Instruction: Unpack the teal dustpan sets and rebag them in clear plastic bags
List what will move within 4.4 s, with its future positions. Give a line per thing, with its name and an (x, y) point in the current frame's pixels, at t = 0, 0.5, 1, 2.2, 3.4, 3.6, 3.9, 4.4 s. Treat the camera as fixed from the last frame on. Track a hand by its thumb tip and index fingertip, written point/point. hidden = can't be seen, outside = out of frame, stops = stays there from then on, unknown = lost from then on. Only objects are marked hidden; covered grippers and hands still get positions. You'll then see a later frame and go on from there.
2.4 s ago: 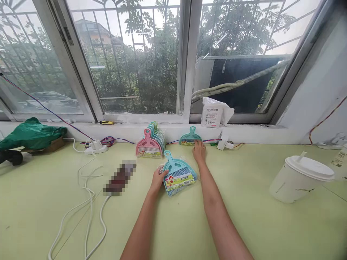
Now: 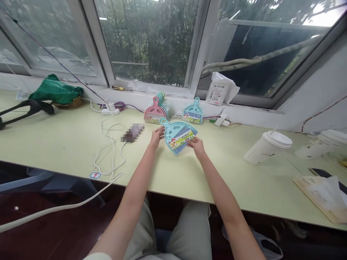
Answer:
teal dustpan: (178, 135) (187, 133) (179, 137) (169, 138) (192, 146) (190, 147) (192, 149) (188, 142)
teal hand brush with blue bristles: (178, 136) (187, 133) (179, 137) (206, 139) (192, 146) (191, 148) (192, 150) (186, 144)
colorful paper label: (182, 140) (189, 137) (182, 141) (220, 143) stops
clear plastic bag: (165, 131) (138, 126) (106, 120) stops
right hand: (186, 140)/(187, 137) (193, 139)/(195, 137) (185, 142)/(184, 145) (204, 132)/(199, 137) (187, 146)/(187, 145) (186, 146)/(186, 146) (187, 148)/(187, 147) (193, 136)/(192, 134)

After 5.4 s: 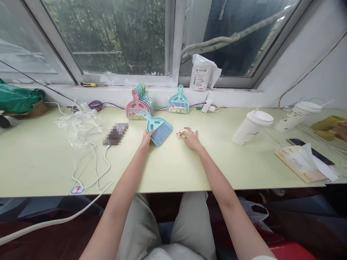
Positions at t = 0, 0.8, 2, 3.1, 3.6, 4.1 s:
teal dustpan: (158, 129) (166, 130) (169, 131) (173, 136) (166, 136) (167, 127)
teal hand brush with blue bristles: (159, 130) (166, 132) (169, 132) (174, 137) (166, 136) (167, 128)
colorful paper label: (183, 134) (167, 135) (172, 135) (178, 136) (168, 137) (169, 132)
clear plastic bag: (80, 124) (80, 124) (81, 133) (139, 130) (142, 124) (147, 120)
left hand: (155, 129)/(153, 127) (161, 131)/(162, 129) (78, 139)/(68, 139) (145, 139)/(146, 139) (155, 132)/(156, 131) (153, 128)/(156, 126)
right hand: (185, 136)/(181, 133) (163, 140)/(165, 131) (175, 134)/(177, 131) (182, 135)/(182, 131) (171, 136)/(173, 132) (173, 132)/(175, 130)

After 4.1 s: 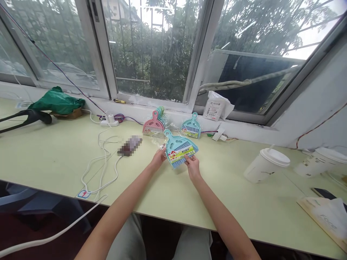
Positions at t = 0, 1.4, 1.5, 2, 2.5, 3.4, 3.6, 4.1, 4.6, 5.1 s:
clear plastic bag: (164, 139) (183, 146) (184, 147) (181, 150) (181, 151) (182, 152) (182, 152) stops
left hand: (167, 147)/(169, 146) (179, 159)/(177, 150) (180, 160)/(177, 150) (178, 158)/(175, 150) (180, 160)/(177, 151) (177, 156)/(174, 149) (177, 156)/(175, 150) (178, 156)/(175, 150) (178, 158)/(174, 149) (177, 159)/(173, 150)
right hand: (185, 154)/(187, 152) (196, 150)/(194, 151) (197, 150)/(195, 152) (185, 155)/(189, 149) (186, 156)/(191, 150) (185, 157)/(188, 151) (186, 156)/(189, 150) (186, 157)/(188, 152) stops

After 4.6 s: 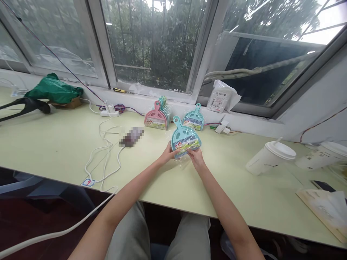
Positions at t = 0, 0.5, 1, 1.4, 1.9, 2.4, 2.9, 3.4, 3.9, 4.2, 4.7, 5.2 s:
teal dustpan: (185, 139) (183, 139) (177, 138) (176, 144) (180, 146) (183, 139) (165, 132) (157, 120) (151, 121) (154, 119) stops
teal hand brush with blue bristles: (185, 139) (183, 140) (177, 139) (176, 145) (180, 146) (183, 139) (166, 133) (157, 121) (152, 121) (154, 120) stops
colorful paper label: (187, 146) (185, 146) (179, 144) (178, 149) (181, 151) (182, 147) (166, 139) (156, 126) (151, 126) (155, 125) stops
clear plastic bag: (185, 145) (184, 146) (179, 144) (177, 146) (179, 147) (183, 141) (166, 135) (157, 122) (152, 122) (154, 120) stops
left hand: (181, 149)/(177, 141) (179, 150)/(175, 141) (170, 146)/(170, 139) (171, 149)/(172, 147) (176, 149)/(174, 143) (171, 145)/(173, 141) (155, 140)/(149, 131) (155, 141)/(151, 133) (152, 136)/(149, 129) (156, 129)/(153, 120) (156, 127)/(155, 117) (158, 126)/(156, 116)
right hand: (187, 148)/(191, 143) (188, 148)/(188, 144) (191, 154)/(195, 138) (194, 147)/(191, 147) (192, 149)/(192, 144) (193, 147)/(195, 144) (172, 141)/(174, 139) (162, 128)/(168, 123) (162, 126)/(164, 126) (163, 123)/(166, 125) (163, 121)/(167, 120) (200, 126)/(204, 126)

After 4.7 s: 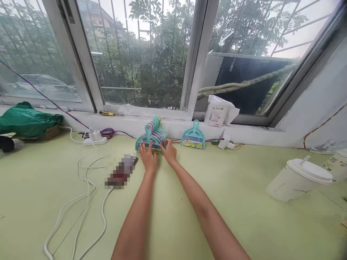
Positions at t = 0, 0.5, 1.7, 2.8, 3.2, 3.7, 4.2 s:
teal dustpan: (193, 137) (193, 135) (185, 165) (204, 166) (184, 172) (194, 179) (179, 174)
teal hand brush with blue bristles: (193, 139) (193, 136) (185, 166) (204, 167) (184, 175) (191, 184) (227, 177)
colorful paper label: (192, 144) (193, 142) (194, 176) (212, 176) (204, 184) (258, 186) (258, 186)
clear plastic bag: (193, 139) (193, 137) (184, 166) (103, 152) stops
left hand: (153, 152)/(151, 140) (155, 151)/(152, 140) (178, 168)/(175, 163) (146, 157)/(146, 153) (175, 167)/(175, 167) (189, 175)/(189, 171) (170, 168)/(172, 166)
right hand: (160, 144)/(165, 141) (203, 144)/(207, 143) (197, 185)/(194, 185) (214, 175)/(216, 171) (210, 177)/(208, 181) (201, 179)/(199, 176) (229, 169)/(222, 175)

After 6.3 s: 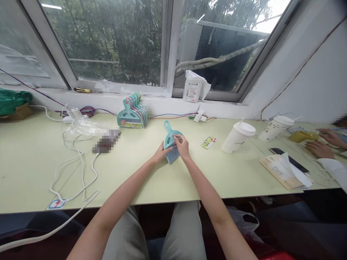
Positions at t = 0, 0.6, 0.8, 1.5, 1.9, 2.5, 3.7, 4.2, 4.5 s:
teal dustpan: (172, 142) (155, 136) (155, 138) (161, 140) (162, 140) (166, 138) (200, 117) (183, 128) (172, 139)
teal hand brush with blue bristles: (171, 145) (155, 138) (155, 141) (161, 142) (162, 142) (166, 139) (200, 118) (183, 128) (173, 140)
colorful paper label: (209, 142) (178, 146) (178, 144) (171, 141) (166, 143) (169, 142) (202, 122) (187, 131) (177, 142)
right hand: (178, 137)/(176, 136) (185, 145)/(180, 144) (177, 146)/(176, 144) (171, 140)/(171, 137) (160, 147)/(167, 142) (170, 143)/(173, 140) (198, 120)/(199, 118) (186, 133)/(188, 130) (177, 144)/(180, 141)

